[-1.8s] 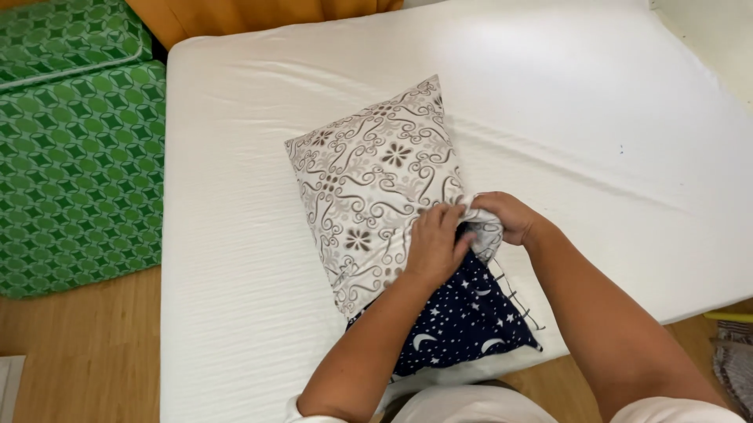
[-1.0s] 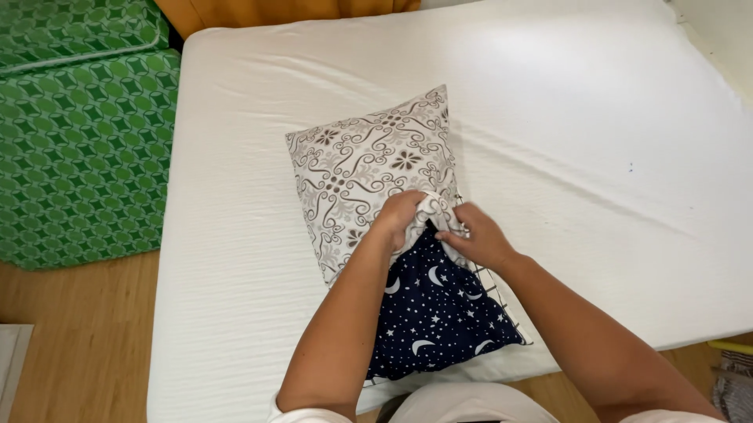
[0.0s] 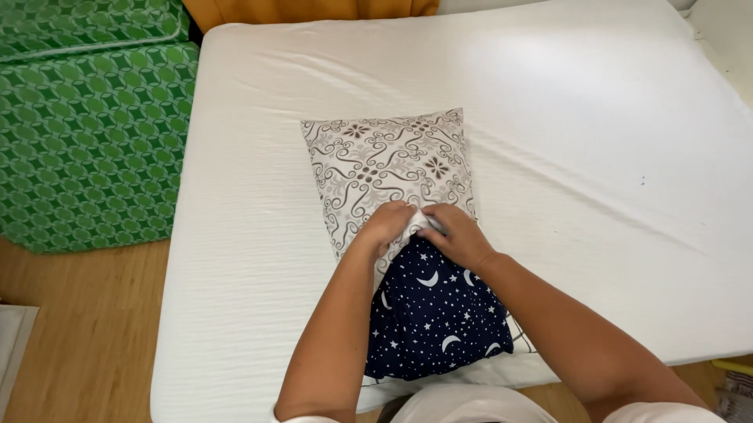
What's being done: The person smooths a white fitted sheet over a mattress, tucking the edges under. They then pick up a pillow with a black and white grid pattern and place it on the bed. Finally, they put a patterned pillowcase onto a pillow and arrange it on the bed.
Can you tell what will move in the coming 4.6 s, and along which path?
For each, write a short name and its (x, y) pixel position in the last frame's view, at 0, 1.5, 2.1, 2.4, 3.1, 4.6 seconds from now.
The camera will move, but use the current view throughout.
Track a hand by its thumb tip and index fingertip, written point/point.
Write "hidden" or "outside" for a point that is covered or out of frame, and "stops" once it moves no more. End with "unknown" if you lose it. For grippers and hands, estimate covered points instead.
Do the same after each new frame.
white pillowcase with brown swirl pattern: (391, 176) (358, 84) (390, 178) (405, 179) (403, 167) (345, 61)
navy pillow with moons and stars: (424, 273) (408, 208) (420, 274) (436, 278) (431, 263) (341, 183)
left hand: (415, 207)/(420, 216) (347, 143)/(347, 133) (465, 224)/(454, 216) (469, 235)/(462, 227) (400, 236)/(394, 222) (427, 100)/(426, 79)
right hand: (420, 236)/(426, 212) (419, 30)/(402, 26) (488, 220)/(483, 216) (519, 203)/(516, 201) (486, 154)/(473, 183) (510, 76)/(468, 68)

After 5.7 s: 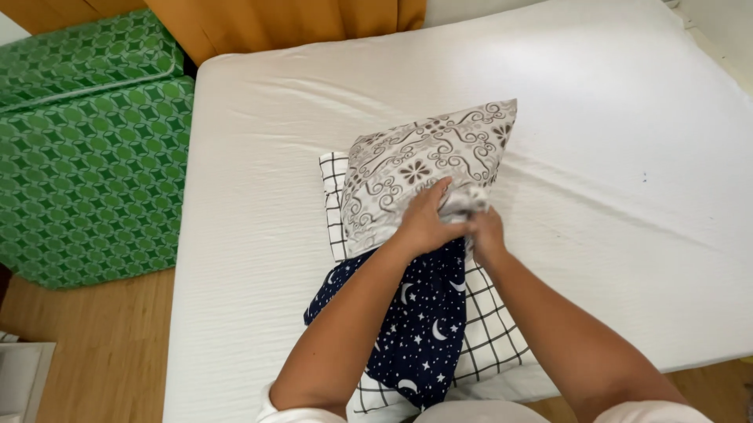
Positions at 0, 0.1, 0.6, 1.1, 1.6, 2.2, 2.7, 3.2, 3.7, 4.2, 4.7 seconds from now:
white pillowcase with brown swirl pattern: (418, 170) (429, 169) (418, 166) (378, 182) (381, 179) (348, 170) (342, 185) (341, 179) (362, 155) (380, 186) (380, 180)
navy pillow with moons and stars: (414, 288) (419, 281) (408, 280) (420, 289) (404, 282) (426, 286) (429, 289) (425, 273) (431, 286) (446, 301) (432, 292)
left hand: (467, 229)/(448, 181) (428, 229)/(413, 196) (365, 175)/(382, 181) (421, 227)/(416, 207) (349, 243)/(342, 240) (394, 195)/(415, 199) (407, 209)/(405, 198) (362, 224)/(366, 214) (473, 187)/(451, 188) (472, 218)/(443, 205) (378, 228)/(378, 229)
right hand: (471, 207)/(464, 199) (479, 191)/(464, 184) (465, 168)/(442, 171) (429, 218)/(415, 190) (425, 195)/(422, 198) (456, 167)/(446, 170) (417, 189)/(407, 180) (405, 170)/(400, 172) (466, 181)/(454, 179) (442, 219)/(446, 197) (447, 188)/(438, 191)

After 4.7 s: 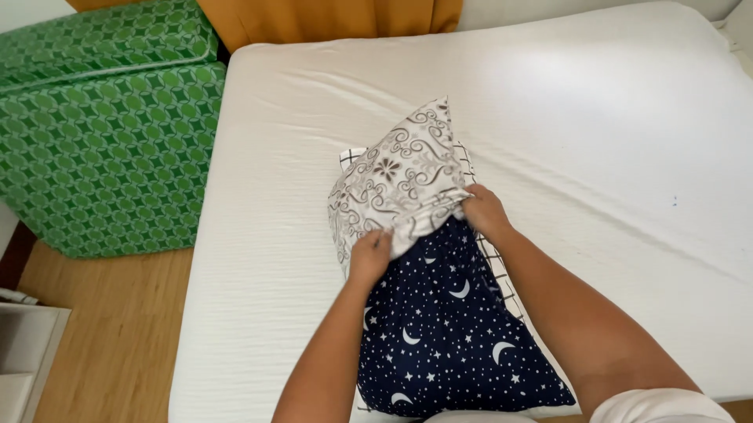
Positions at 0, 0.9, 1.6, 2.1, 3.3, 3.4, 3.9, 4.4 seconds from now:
white pillowcase with brown swirl pattern: (398, 186) (404, 185) (395, 186) (385, 137) (411, 179) (421, 167) (394, 185) (394, 190)
navy pillow with moons and stars: (441, 303) (440, 302) (455, 304) (418, 285) (429, 303) (432, 300) (421, 313) (427, 311)
left hand: (392, 234)/(391, 235) (367, 243)/(364, 239) (424, 237)/(408, 215) (375, 197)/(382, 186) (384, 258)/(382, 250) (375, 244)/(380, 239) (423, 218)/(412, 229) (405, 225)/(401, 210)
right hand: (464, 199)/(455, 200) (451, 209)/(440, 196) (439, 193)/(438, 189) (437, 150)/(436, 140) (481, 183)/(475, 174) (486, 174)/(478, 166) (502, 214)/(508, 201) (432, 194)/(425, 193)

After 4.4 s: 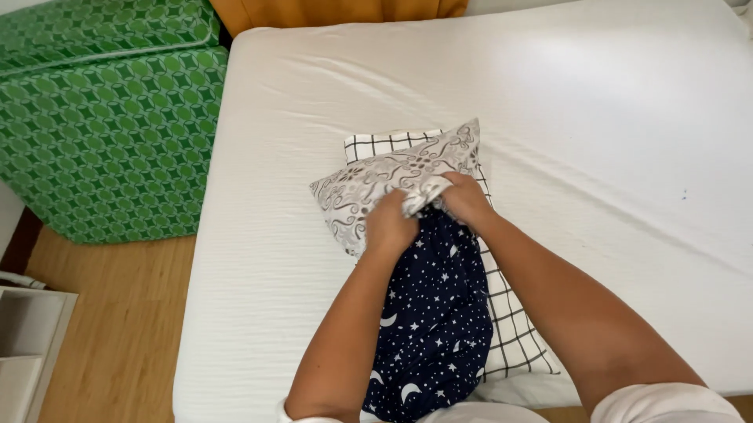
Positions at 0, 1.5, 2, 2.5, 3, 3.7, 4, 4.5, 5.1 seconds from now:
white pillowcase with brown swirl pattern: (398, 182) (510, 83) (340, 63) (408, 50) (408, 67) (433, 84) (440, 94) (348, 143) (429, 107)
navy pillow with moons and stars: (431, 303) (427, 221) (427, 257) (439, 246) (423, 251) (429, 263) (423, 256) (416, 275) (427, 259)
left hand: (408, 217)/(405, 202) (382, 118)/(379, 118) (418, 37)/(438, 50) (394, 137)/(370, 120) (383, 58)/(402, 70) (388, 151)/(379, 112) (346, 164)/(355, 165) (438, 137)/(444, 137) (376, 173)/(363, 156)
right hand: (436, 186)/(429, 185) (495, 67)/(475, 60) (451, 96)/(446, 41) (468, 38)/(449, 43) (474, 57)/(461, 57) (462, 76)/(451, 83) (489, 68)/(465, 64) (428, 146)/(428, 106) (508, 51)/(492, 50)

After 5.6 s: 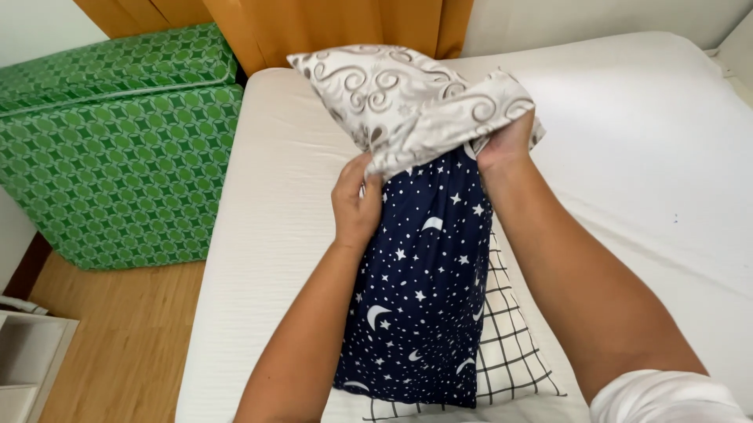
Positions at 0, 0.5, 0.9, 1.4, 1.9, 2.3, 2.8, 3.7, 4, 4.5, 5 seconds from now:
white pillowcase with brown swirl pattern: (414, 106) (404, 45) (395, 52) (387, 101) (347, 69) (365, 37) (418, 107) (426, 250) (433, 276) stops
navy pillow with moons and stars: (418, 268) (413, 251) (412, 255) (411, 256) (414, 240) (456, 192) (448, 229) (400, 182) (404, 188) stops
left hand: (376, 174)/(373, 154) (399, 33)/(413, 42) (412, 112)/(401, 74) (396, 150)/(376, 137) (278, 127)/(292, 125) (232, 117)/(279, 97) (309, 112)/(339, 121) (365, 241)/(358, 229) (389, 270)/(379, 236) (408, 261)/(407, 252) (381, 274)/(391, 262)
right hand: (507, 72)/(491, 73) (433, 75)/outside (431, 55)/(429, 53) (426, 97)/(419, 96) (438, 11)/(420, 16) outside outside/(527, 1) (499, 224)/(500, 228) (483, 265)/(490, 243) (449, 259)/(442, 243) (431, 275)/(430, 261)

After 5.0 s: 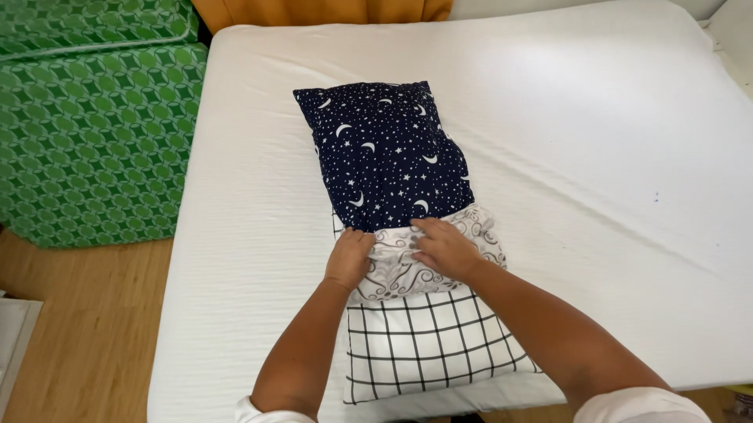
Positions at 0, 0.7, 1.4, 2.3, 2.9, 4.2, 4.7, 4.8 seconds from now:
white pillowcase with brown swirl pattern: (414, 258) (406, 273) (401, 256) (405, 226) (423, 235) (418, 234) (409, 235) (403, 239)
navy pillow with moons and stars: (386, 165) (386, 174) (387, 163) (407, 143) (398, 148) (389, 157) stops
left hand: (364, 255)/(374, 243) (354, 275)/(359, 258) (427, 247)/(434, 246) (456, 205)/(465, 187) (380, 241)/(383, 221) (379, 225)/(369, 223) (357, 227)/(350, 222) (350, 234)/(345, 228)
right hand: (416, 256)/(415, 242) (435, 270)/(445, 245) (475, 252)/(461, 230) (494, 230)/(477, 194) (488, 209)/(494, 207) (408, 235)/(420, 219) (422, 243)/(412, 221) (448, 241)/(434, 220)

